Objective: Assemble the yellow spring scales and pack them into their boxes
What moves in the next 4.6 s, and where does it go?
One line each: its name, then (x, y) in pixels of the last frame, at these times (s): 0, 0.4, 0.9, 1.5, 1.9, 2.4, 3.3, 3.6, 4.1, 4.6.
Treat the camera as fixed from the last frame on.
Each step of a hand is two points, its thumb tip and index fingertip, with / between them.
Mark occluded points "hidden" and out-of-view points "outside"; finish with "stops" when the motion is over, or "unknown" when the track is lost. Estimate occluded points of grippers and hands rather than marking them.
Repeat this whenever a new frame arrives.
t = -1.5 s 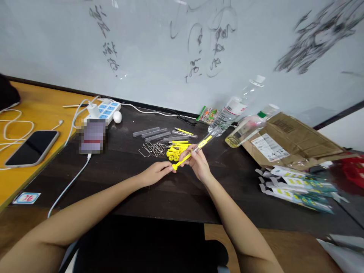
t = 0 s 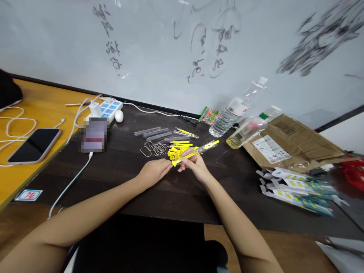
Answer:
yellow spring scale with clear tube: (196, 152) (194, 153) (193, 154) (192, 153) (187, 158) (179, 157) (168, 150) (169, 151) (173, 154) (174, 156)
left hand: (171, 167)/(171, 168) (171, 168)/(170, 170) (170, 169)/(168, 172) (173, 169)/(169, 172) (174, 165)/(171, 168) (165, 153)/(161, 161) (161, 145)/(154, 151) (162, 146)/(155, 152) (164, 148)/(156, 153) (165, 149)/(157, 153)
right hand: (182, 160)/(182, 157) (180, 160)/(180, 159) (178, 160)/(181, 161) (178, 159)/(179, 159) (174, 163)/(173, 160) (179, 158)/(179, 157) (201, 166)/(204, 163) (201, 171)/(202, 168) (196, 160)/(199, 158) (192, 162)/(197, 161)

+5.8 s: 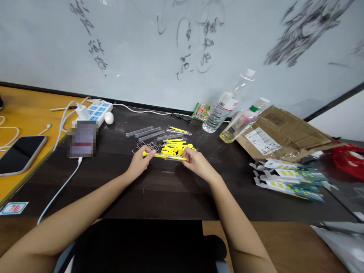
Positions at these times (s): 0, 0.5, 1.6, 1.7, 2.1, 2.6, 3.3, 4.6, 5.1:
yellow plastic end cap: hidden hidden hidden hidden hidden hidden (192, 143) (185, 149) (185, 149)
left hand: (156, 151)/(150, 154) (154, 148)/(147, 155) (162, 163)/(162, 162) (162, 164)/(165, 160) (160, 160)/(158, 164) stops
right hand: (185, 161)/(185, 160) (184, 156)/(185, 154) (189, 147)/(191, 159) (188, 147)/(192, 159) (190, 146)/(187, 157) (195, 148)/(192, 142) (193, 144)/(191, 141) (187, 150)/(186, 147) (186, 152)/(185, 147)

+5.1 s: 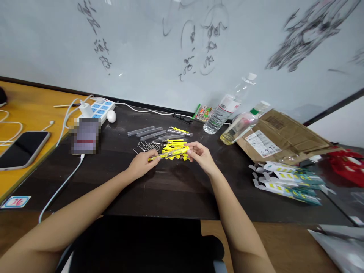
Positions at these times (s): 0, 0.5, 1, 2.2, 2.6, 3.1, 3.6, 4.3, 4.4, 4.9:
yellow plastic end cap: (187, 149) (187, 149) (187, 149) (187, 150) (186, 152) (185, 150) (184, 151) (182, 152) (181, 152) (180, 143)
left hand: (159, 158)/(156, 161) (159, 157)/(157, 162) (159, 158)/(157, 162) (160, 158)/(157, 162) (160, 159)/(157, 163) (160, 158)/(157, 163) (163, 160)/(161, 158) (161, 160)/(162, 157) (161, 160)/(163, 155) (158, 154)/(158, 150)
right hand: (188, 151)/(186, 147) (190, 151)/(190, 148) (189, 151)/(189, 146) (189, 150)/(190, 151) (186, 154)/(186, 151) (188, 150)/(185, 148) (186, 153)/(183, 149) (184, 152)/(183, 150) (184, 153)/(183, 149) (195, 143)/(192, 143)

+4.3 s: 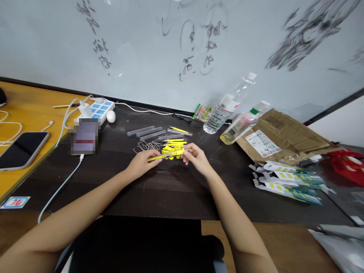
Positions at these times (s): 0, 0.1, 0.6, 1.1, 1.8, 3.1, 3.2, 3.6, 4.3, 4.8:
yellow plastic end cap: (181, 152) (181, 152) (180, 143) (180, 143) (181, 145) (183, 150) (183, 150) (183, 152) stops
left hand: (161, 161)/(162, 157) (161, 160)/(162, 156) (158, 154)/(158, 150) (157, 154)/(157, 150) (158, 155)/(159, 151) (159, 158)/(160, 155) (159, 158)/(160, 155) stops
right hand: (184, 153)/(183, 150) (184, 153)/(182, 150) (195, 144)/(192, 143) (195, 150)/(193, 150) (185, 153)/(182, 152) (187, 151)/(188, 148) (188, 151)/(188, 148) (186, 152)/(188, 152) (187, 150)/(187, 159) (187, 149)/(188, 157)

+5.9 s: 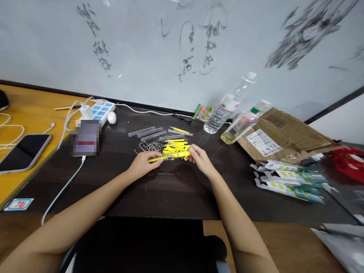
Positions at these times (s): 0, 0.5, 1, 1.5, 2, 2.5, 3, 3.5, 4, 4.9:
yellow spring scale with clear tube: (168, 157) (168, 157) (168, 156) (168, 157) (168, 157) (169, 157) (170, 156) (174, 149) (172, 149) (168, 149)
yellow plastic end cap: (185, 154) (184, 155) (184, 154) (184, 155) (185, 154) (185, 153) (186, 152) (193, 148) (191, 148) (185, 150)
small yellow plastic knob: (189, 153) (188, 154) (188, 153) (188, 154) (189, 154) (189, 153) (190, 151) (197, 148) (195, 148) (190, 150)
left hand: (161, 161)/(163, 158) (161, 161)/(163, 158) (161, 161)/(163, 158) (161, 161)/(162, 158) (161, 161)/(163, 158) (162, 161)/(163, 158) (149, 159)/(153, 152) (153, 153)/(153, 153) (155, 153)/(152, 153) (148, 143)/(144, 146)
right hand: (189, 149)/(189, 156) (188, 150)/(189, 156) (188, 150)/(189, 156) (188, 150)/(188, 155) (188, 151)/(189, 156) (185, 154)/(183, 151) (184, 153)/(185, 151) (191, 147)/(192, 147) (190, 148)/(191, 146) (187, 151)/(190, 149)

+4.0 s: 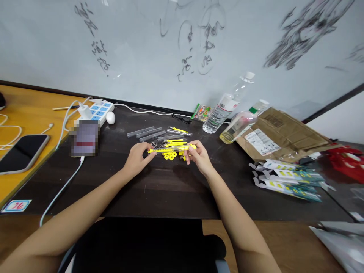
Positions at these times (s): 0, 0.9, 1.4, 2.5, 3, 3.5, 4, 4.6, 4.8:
yellow plastic end cap: (191, 147) (184, 150) stops
small yellow plastic knob: (195, 147) (189, 150) (187, 151) stops
left hand: (154, 152)/(151, 153) (148, 143)/(143, 146) stops

